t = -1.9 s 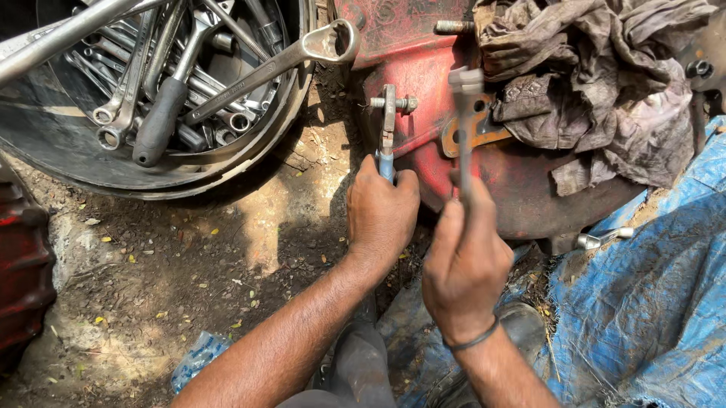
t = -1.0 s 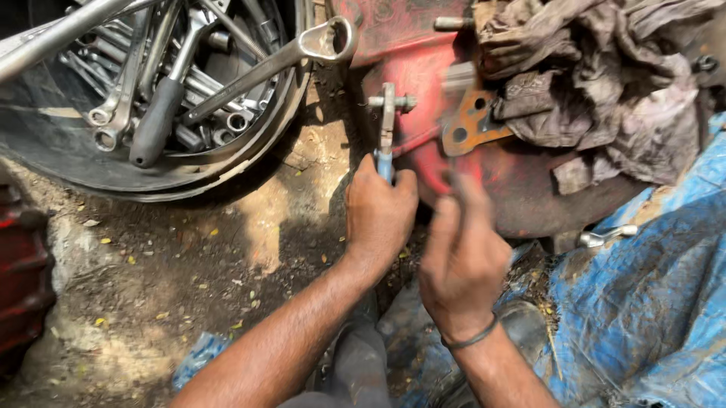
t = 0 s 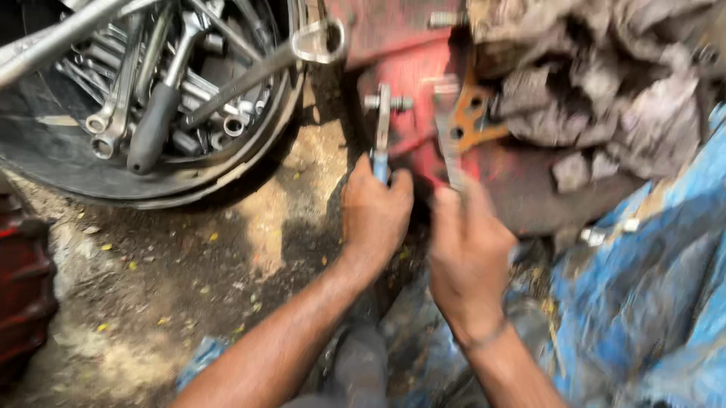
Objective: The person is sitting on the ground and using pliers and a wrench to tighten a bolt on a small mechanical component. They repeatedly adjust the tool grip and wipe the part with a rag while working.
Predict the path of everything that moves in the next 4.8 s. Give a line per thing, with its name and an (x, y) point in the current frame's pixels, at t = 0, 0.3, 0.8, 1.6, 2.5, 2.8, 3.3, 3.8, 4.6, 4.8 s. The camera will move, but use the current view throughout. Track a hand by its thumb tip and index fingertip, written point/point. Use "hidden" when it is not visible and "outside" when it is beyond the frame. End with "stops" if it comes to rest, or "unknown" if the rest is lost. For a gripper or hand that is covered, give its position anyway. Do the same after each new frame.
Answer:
blue-handled pliers: (380, 155) (375, 149) (376, 142) (375, 142) (376, 143) (378, 156) (316, 241) (284, 284) (297, 300) (304, 296)
open-end steel wrench: (449, 150) (565, 101) (506, 74) (474, 43) (465, 57) (413, 172) (371, 221) (396, 282) (391, 187) (405, 303)
steel bolt with nut: (388, 102) (392, 98) (394, 94) (392, 92) (394, 93) (399, 104) (329, 177) (292, 219) (324, 242) (340, 243)
left hand: (400, 167)/(385, 168) (394, 168)/(379, 175) (390, 160)/(379, 162) (388, 157)/(377, 160) (388, 158)/(378, 161) (393, 173)/(381, 178) (361, 274)/(346, 284) (323, 299)/(309, 316) (319, 313)/(311, 313) (321, 312)/(315, 311)
right hand: (457, 174)/(466, 149) (557, 151)/(575, 106) (531, 48)/(508, 63) outside/(503, 51) (484, 33)/(476, 51) (405, 211)/(399, 194) (409, 270)/(374, 262) (380, 271)/(363, 254) (421, 152)/(399, 185) (355, 344)/(339, 317)

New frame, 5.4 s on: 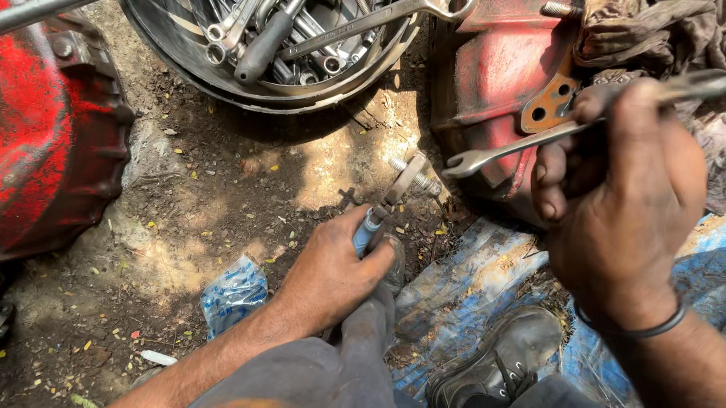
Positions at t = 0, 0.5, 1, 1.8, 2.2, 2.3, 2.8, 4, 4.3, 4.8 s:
open-end steel wrench: (573, 127) (517, 155) (553, 203) (480, 179) (494, 171) (500, 164) (501, 166) (505, 164) (630, 106) outside
steel bolt with nut: (414, 175) (419, 186) (399, 183) (418, 179) (429, 171) (428, 163) (429, 163) (432, 154) (538, 109) (723, 52)
dirty pinkish-grey rag: (658, 45) (658, 45) (658, 45) (658, 45) (658, 45) (658, 45) (658, 45) (658, 45) (658, 45) outside
left hand: (388, 245)/(378, 250) (391, 251)/(379, 255) (396, 249)/(382, 261) (398, 250)/(418, 241) (401, 254)/(416, 229) (402, 256)/(416, 229) (400, 254)/(416, 229) (396, 255)/(410, 232) (389, 254)/(404, 238) (379, 247)/(396, 223)
right hand: (640, 107)/(573, 131) (560, 118)/(521, 147) (498, 179)/(498, 182) (438, 187)/(446, 172) (450, 176)/(453, 167) (454, 170)/(456, 165) (453, 171)/(454, 164) (453, 165)/(458, 157) (584, 118)/(574, 103) outside

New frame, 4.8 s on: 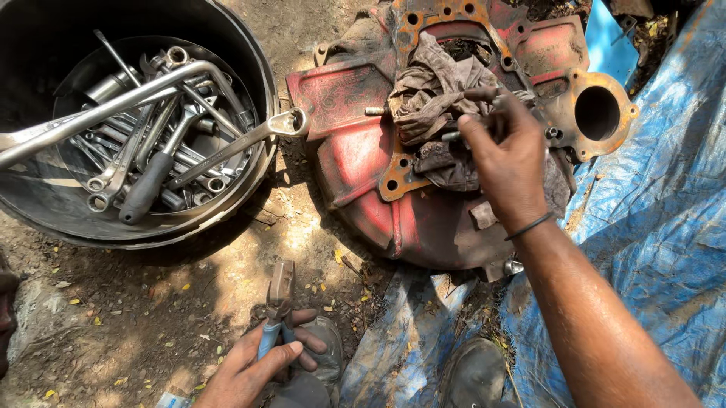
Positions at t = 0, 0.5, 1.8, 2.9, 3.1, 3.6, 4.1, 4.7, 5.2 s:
blue-handled pliers: (275, 323) (256, 314) (249, 309) (239, 323) (235, 322) (239, 326) (260, 337) (228, 325) (235, 327)
open-end steel wrench: (499, 119) hidden (326, 274) (312, 313) (324, 312) (315, 328) (318, 305) (324, 306) (329, 308)
steel bolt with nut: (456, 135) hidden (293, 296) (279, 316) (276, 312) (281, 315) (297, 306) (290, 315) (283, 324)
dirty pinkish-grey rag: (454, 108) (417, 162) (373, 270) (366, 275) (366, 273) (364, 273) (366, 276) (371, 274) (357, 286)
left hand: (293, 344)/(309, 314) (282, 326)/(287, 322) (280, 320)/(285, 312) (285, 322)/(280, 308) (278, 319)/(275, 305) (283, 322)/(281, 310) (293, 342)/(288, 325) (258, 320)/(257, 317) (271, 335)/(277, 315)
right hand: (465, 122)/(471, 102) (352, 285)/(354, 269) (302, 283)/(297, 285) (290, 325)/(292, 296) (292, 330)/(304, 295) (297, 336)/(299, 312) (304, 315)/(302, 300) (302, 362)/(301, 344) (286, 335)/(284, 291)

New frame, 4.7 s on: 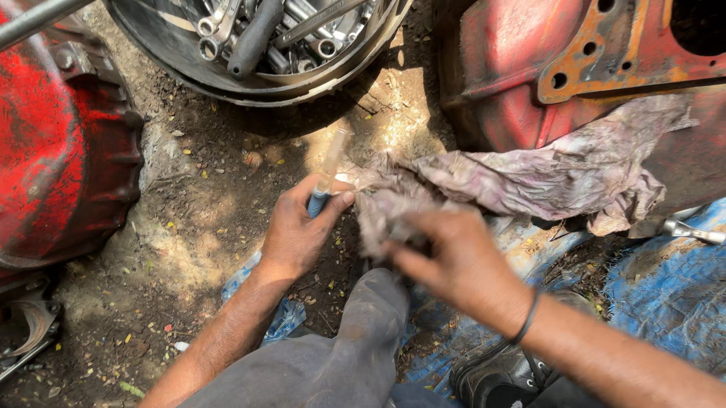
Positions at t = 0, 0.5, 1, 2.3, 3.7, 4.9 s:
blue-handled pliers: (321, 193) (334, 197) (335, 188) (363, 218) (365, 220) (371, 220)
open-end steel wrench: (438, 204) (448, 208) (427, 217) (472, 171) (438, 188) (432, 193)
steel bolt with nut: (394, 202) (387, 210) (387, 193) (424, 154) (396, 183) (396, 187)
dirty pinkish-grey rag: (522, 181) (526, 192) (510, 188) (535, 192) (502, 188) (498, 190)
left hand: (352, 197)/(350, 193) (370, 217)/(379, 198) (373, 204)/(382, 173) (373, 238)/(362, 212) (369, 236)/(357, 223) (380, 236)/(364, 220)
right hand: (393, 253)/(395, 235) (390, 223)/(397, 172) (390, 217)/(406, 187) (424, 169)/(435, 152) (398, 195)/(407, 178) (401, 197)/(410, 181)

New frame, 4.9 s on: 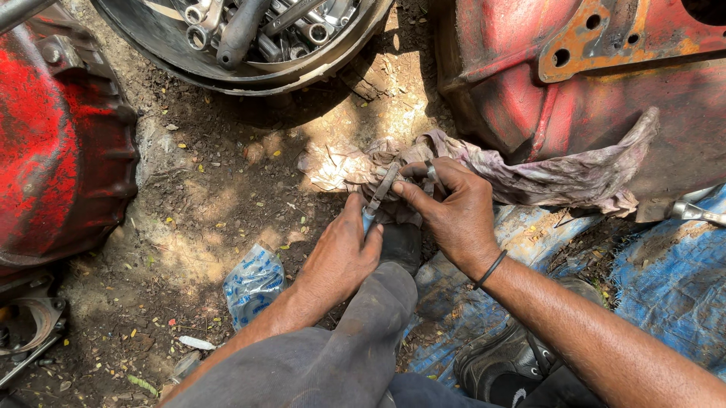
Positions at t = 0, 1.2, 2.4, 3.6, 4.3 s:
blue-handled pliers: (370, 211) (352, 198) (361, 197) (370, 207) (375, 212)
open-end steel wrench: (431, 181) (506, 101) (407, 222) (489, 233) (519, 118)
steel bolt with nut: (394, 177) (373, 159) (384, 147) (397, 160) (405, 165)
dirty pinkish-grey rag: (499, 176) (461, 160) (464, 161) (451, 152) (465, 169)
left hand: (379, 227)/(362, 211) (378, 201)/(380, 202) (381, 195)/(366, 194) (387, 212)/(373, 211) (395, 218)/(376, 209)
right hand: (399, 186)/(408, 170) (549, 42)/(504, 100) (391, 260)/(390, 239) (424, 226)/(419, 215) (572, 54)/(525, 104)

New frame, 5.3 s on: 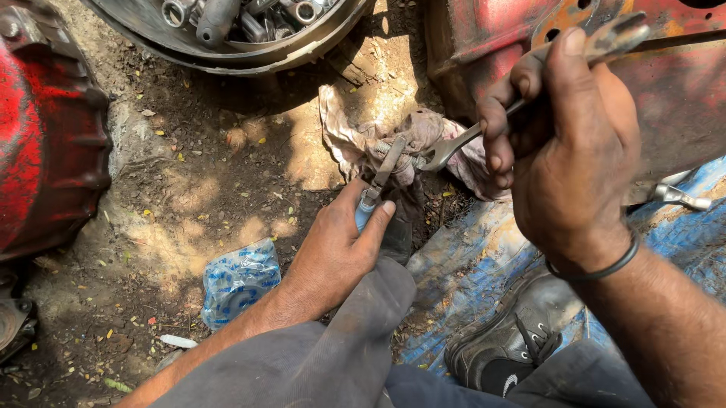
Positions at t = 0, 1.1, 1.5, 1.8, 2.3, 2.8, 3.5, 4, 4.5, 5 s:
open-end steel wrench: (516, 105) (483, 249) (512, 112) (401, 257) (521, 99) (420, 258) (522, 107) (427, 269) (514, 120) (418, 267)
dirty pinkish-grey rag: (459, 159) (464, 160) (460, 154) (472, 160) (464, 152) (474, 156) (467, 158) (476, 165) (464, 159) (478, 163)
right hand: (581, 44)/(529, 105) (471, 246)/(460, 240) (564, 57)/(525, 101) (375, 306)/(391, 294) (578, 38)/(531, 92) (394, 303)/(404, 281) (567, 57)/(531, 101) (397, 298)/(411, 284) (561, 65)/(527, 110) (392, 308)/(401, 291)

